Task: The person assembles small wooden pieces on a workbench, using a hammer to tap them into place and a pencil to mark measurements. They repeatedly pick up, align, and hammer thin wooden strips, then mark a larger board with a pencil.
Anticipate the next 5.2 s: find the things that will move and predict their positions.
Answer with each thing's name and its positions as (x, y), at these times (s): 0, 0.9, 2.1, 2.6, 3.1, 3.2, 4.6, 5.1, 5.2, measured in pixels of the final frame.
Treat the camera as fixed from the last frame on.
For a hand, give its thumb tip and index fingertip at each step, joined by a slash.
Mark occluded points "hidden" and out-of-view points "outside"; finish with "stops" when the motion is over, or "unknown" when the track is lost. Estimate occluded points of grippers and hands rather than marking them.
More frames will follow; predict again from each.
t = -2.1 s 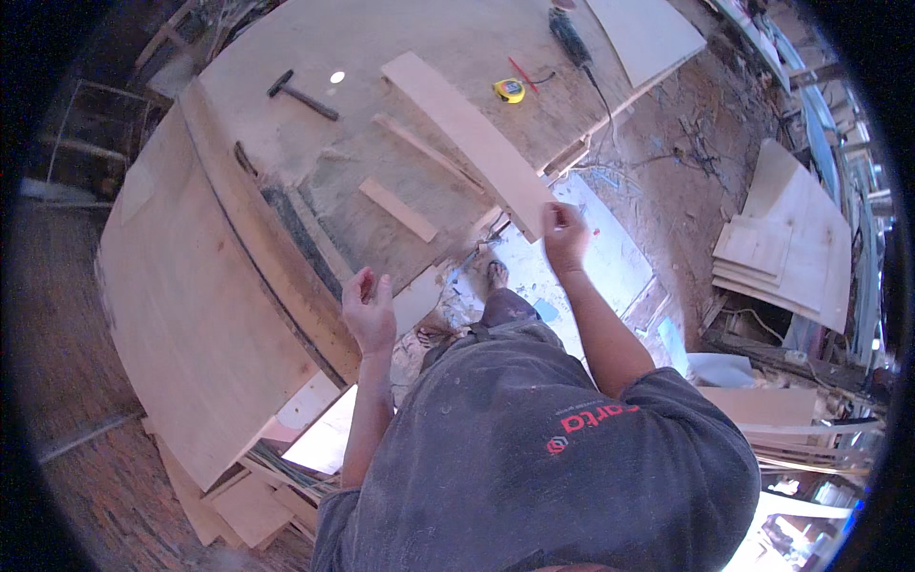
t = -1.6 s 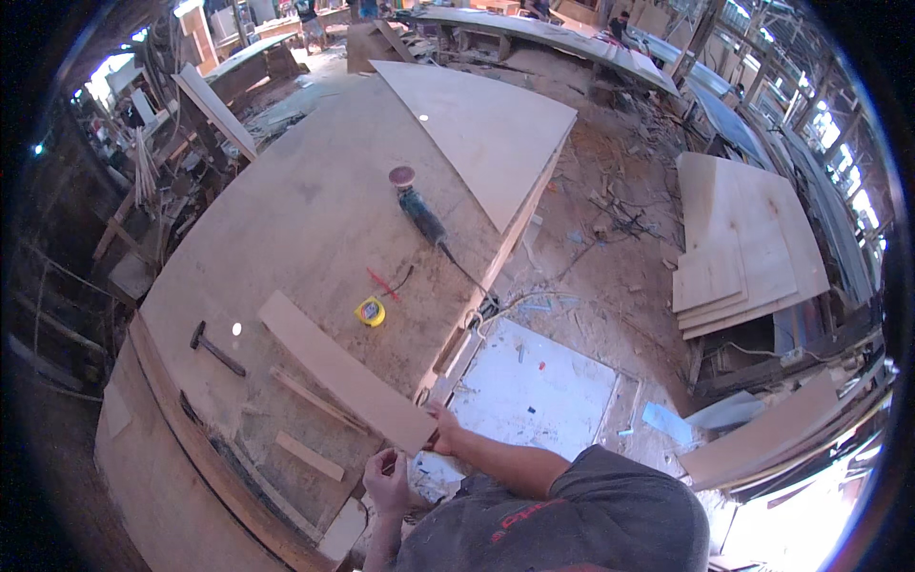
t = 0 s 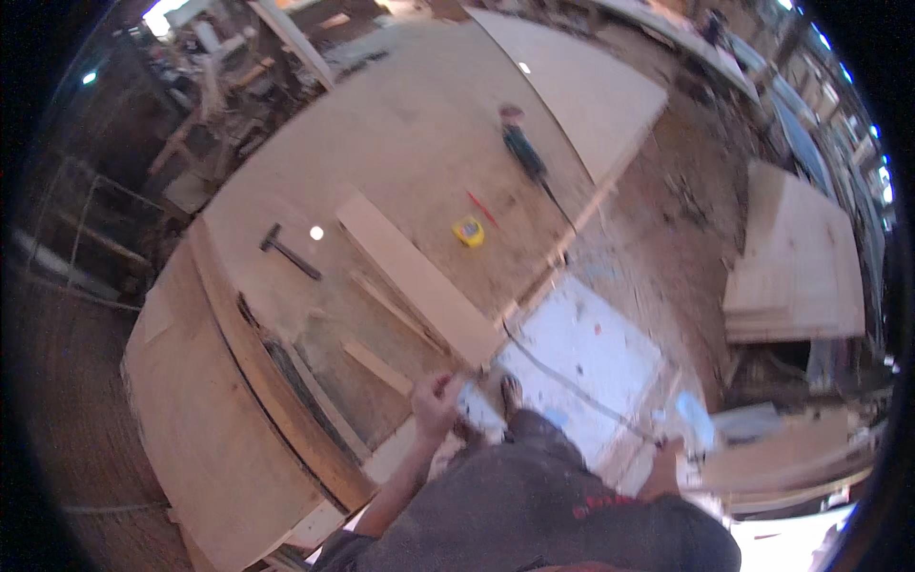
black power cord with plug: (586, 398) (549, 333) (533, 345) stops
left hand: (455, 383)/(448, 378) (491, 383)/(457, 363) (465, 447)/(454, 451) outside outside outside outside (337, 461)/(333, 460) (355, 465)/(348, 465)
right hand: (665, 433)/(670, 435) (543, 322)/(542, 324) (556, 300)/(558, 298) (495, 372)/(496, 369) (450, 358)/(450, 354) (443, 344)/(443, 340) (456, 374)/(455, 371) (393, 368)/(394, 345) (388, 371)/(390, 347)

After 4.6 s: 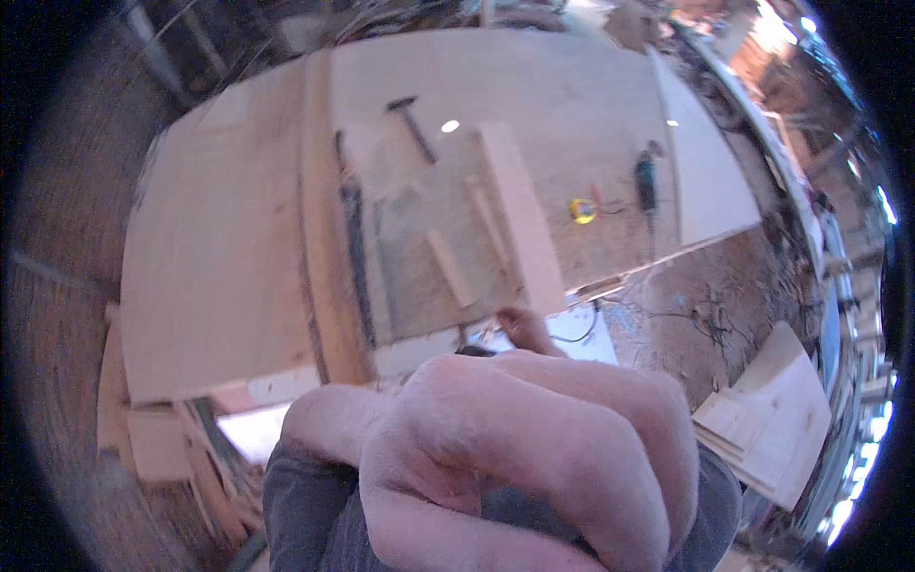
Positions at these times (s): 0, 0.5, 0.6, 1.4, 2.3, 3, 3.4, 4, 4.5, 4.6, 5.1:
short flat wooden block: (449, 267) (449, 267) (437, 255) (345, 201) (343, 182) (342, 239) (345, 339) (337, 327) (378, 261) (376, 259) (372, 273)
long thin wooden strip: (490, 229) (490, 229) (490, 229) (490, 229) (490, 229) (490, 229) (490, 229) (467, 257) (421, 276) (415, 270) (407, 280)
left hand: outside/(686, 570) (370, 328)/(364, 326) (377, 344)/(368, 341) (357, 261)/(353, 238) (348, 229)/(350, 217) (336, 297)/(329, 296) (337, 318)/(343, 313) (308, 300)/(326, 284) (330, 245)/(363, 211) (336, 245)/(370, 209) (325, 269)/(357, 225)
right hand: (502, 317)/(501, 314) (453, 278)/(465, 259) (446, 278)/(459, 260) (355, 231)/(355, 216) (352, 211)/(352, 198) (356, 266)/(357, 248) (471, 237)/(479, 218) (463, 266)/(467, 258) (430, 283)/(426, 260) (426, 285)/(422, 259) (423, 295)/(411, 271)

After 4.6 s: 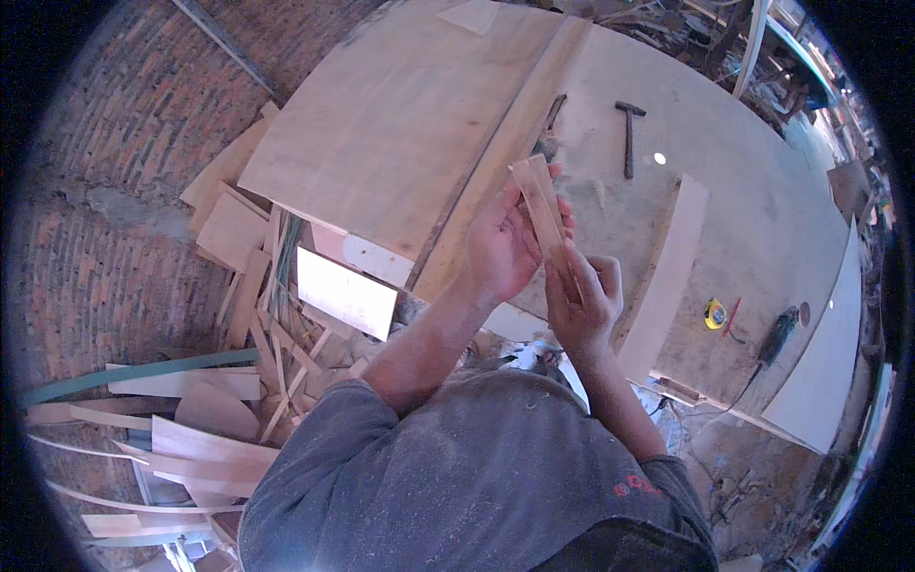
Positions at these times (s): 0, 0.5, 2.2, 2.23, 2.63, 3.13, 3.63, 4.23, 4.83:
short flat wooden block: (535, 212) (523, 219) (494, 249) (495, 248) (506, 237) (519, 229) (518, 227) (501, 218) (503, 215)
long thin wooden strip: (558, 246) (545, 249) (523, 271) (523, 270) (527, 260) (540, 254) (539, 251) (527, 242) (530, 240)
left hand: (508, 178)/(555, 170) (486, 189)/(536, 175) (462, 224)/(514, 202) (462, 223)/(514, 202) (483, 222)/(529, 197) (496, 216)/(541, 194) (493, 213)/(542, 192) (469, 198)/(526, 178) (475, 196)/(530, 177)
right hand: (556, 267)/(569, 243) (547, 272)/(554, 246) (526, 289)/(529, 269) (526, 288)/(529, 268) (529, 276)/(536, 259) (536, 268)/(545, 252) (539, 261)/(546, 247) (528, 265)/(537, 229) (527, 260)/(535, 227)

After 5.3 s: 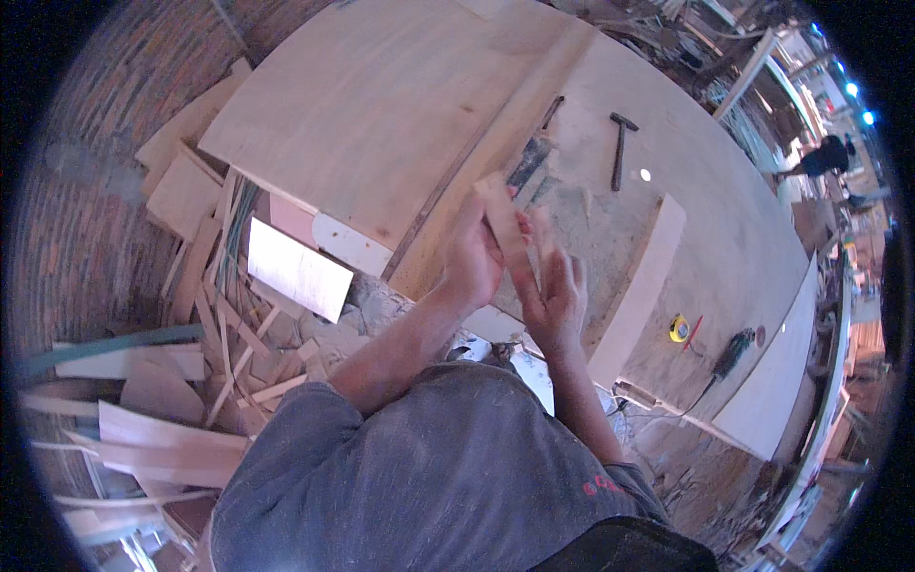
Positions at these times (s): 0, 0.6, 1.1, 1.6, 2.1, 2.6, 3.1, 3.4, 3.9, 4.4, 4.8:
short flat wooden block: (506, 232) (555, 243) (556, 250) (556, 250) (556, 250) (556, 250) (556, 250) (553, 245) (536, 172) (521, 159) (531, 144)
long thin wooden strip: (548, 257) (583, 278) stops
hammer: (619, 150) (619, 150) (618, 148) (562, 177) (541, 167) (566, 186) (636, 219) stops
left hand: (479, 192)/(513, 183) (474, 241)/(435, 198) (466, 244)/(436, 200) (464, 246)/(434, 203) (465, 248)/(435, 205) (464, 246)/(433, 205) (470, 243)/(437, 197) (478, 241)/(446, 193) (504, 227)/(509, 195) (495, 202)/(503, 187) (508, 181)/(511, 169)
right hand: (524, 270)/(548, 243) (574, 272)/(586, 264) (605, 161)/(606, 165) (543, 187)/(544, 189) (516, 179)/(520, 178) (550, 196)/(549, 194) (582, 277)/(589, 268) (561, 281)/(570, 267) (525, 193)/(541, 188) (515, 188)/(518, 178) (523, 170)/(527, 159)

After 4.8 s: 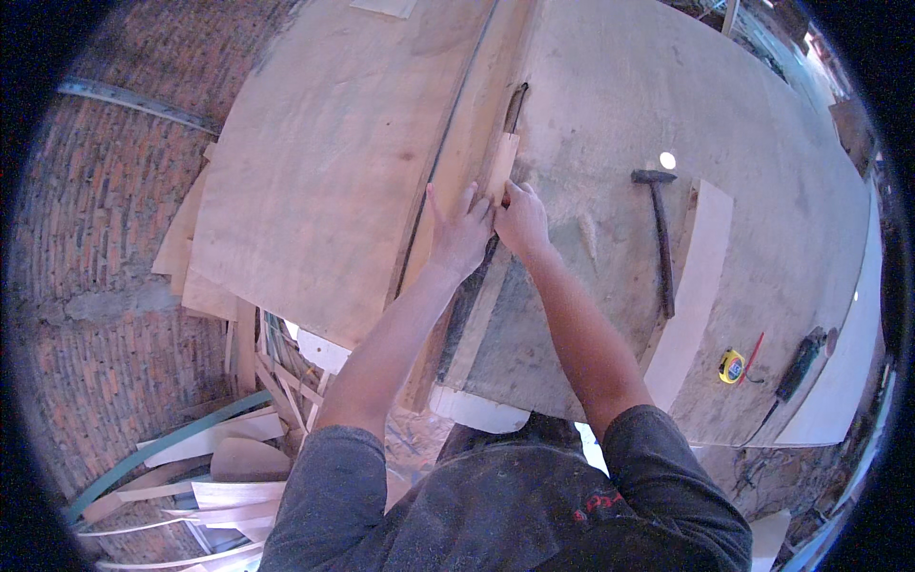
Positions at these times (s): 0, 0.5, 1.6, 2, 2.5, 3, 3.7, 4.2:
short flat wooden block: (500, 170) (504, 162) (445, 285) (401, 368) (297, 402) (251, 460) (255, 430) (258, 432)
long thin wooden strip: (605, 339) (605, 339) (605, 339) (615, 343) (381, 405) (327, 425) (351, 428) (330, 415)
left hand: (487, 227)/(488, 208) (488, 220)/(496, 194) (417, 286)/(415, 273) (392, 320)/(404, 309) (261, 352)/(284, 319) (236, 410)/(250, 366) (244, 378)/(263, 357) (238, 374)/(258, 345)
right hand: (502, 205)/(505, 187) (506, 195)/(506, 180) (461, 303)/(468, 281) (600, 319)/(617, 303) (394, 404)/(389, 385) (342, 429)/(325, 419) (348, 421)/(319, 415) (332, 424)/(304, 415)

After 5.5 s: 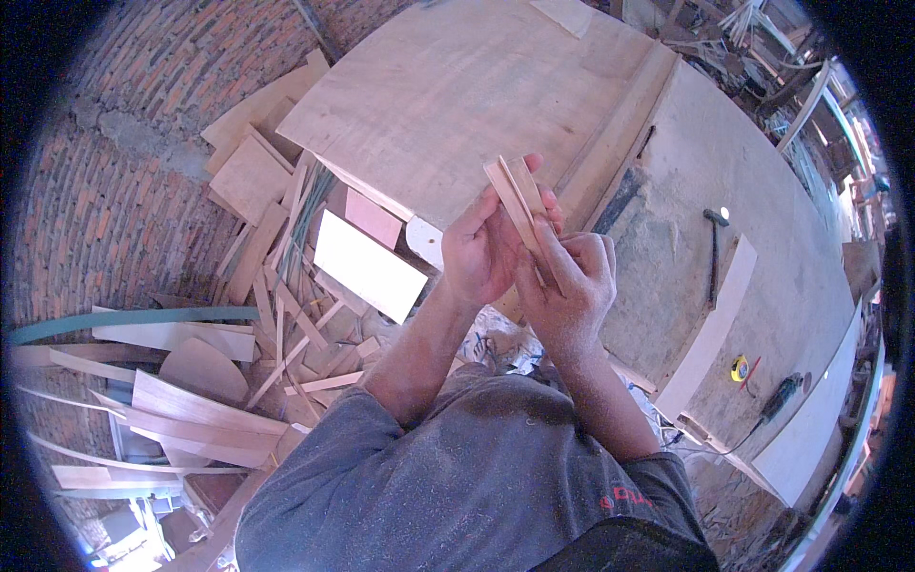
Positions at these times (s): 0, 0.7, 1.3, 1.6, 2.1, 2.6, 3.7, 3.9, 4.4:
short flat wooden block: (520, 207) (525, 210) (475, 181) (503, 177) (503, 177) (503, 177) (503, 177) (503, 177) (529, 169)
long thin wooden strip: (540, 243) (547, 247) (669, 315) (678, 305) stops
hammer: (713, 256) (713, 256) (713, 256) (714, 252) (650, 227) (628, 202) (702, 281) stops
left hand: (486, 181)/(534, 160) (489, 184)/(536, 163) (482, 139)/(479, 135) (549, 195)/(520, 159) (574, 239)/(543, 192) (575, 241)/(542, 196) (588, 238)/(544, 190) (553, 228)/(517, 190) (520, 198)/(504, 190)
right hand: (530, 255)/(541, 220) (534, 258)/(544, 224) (640, 311)/(646, 302) (705, 262)/(716, 255) (636, 225)/(636, 230) (605, 203)/(609, 202) (686, 294)/(696, 290) (647, 317)/(657, 302) (625, 287)/(629, 280)

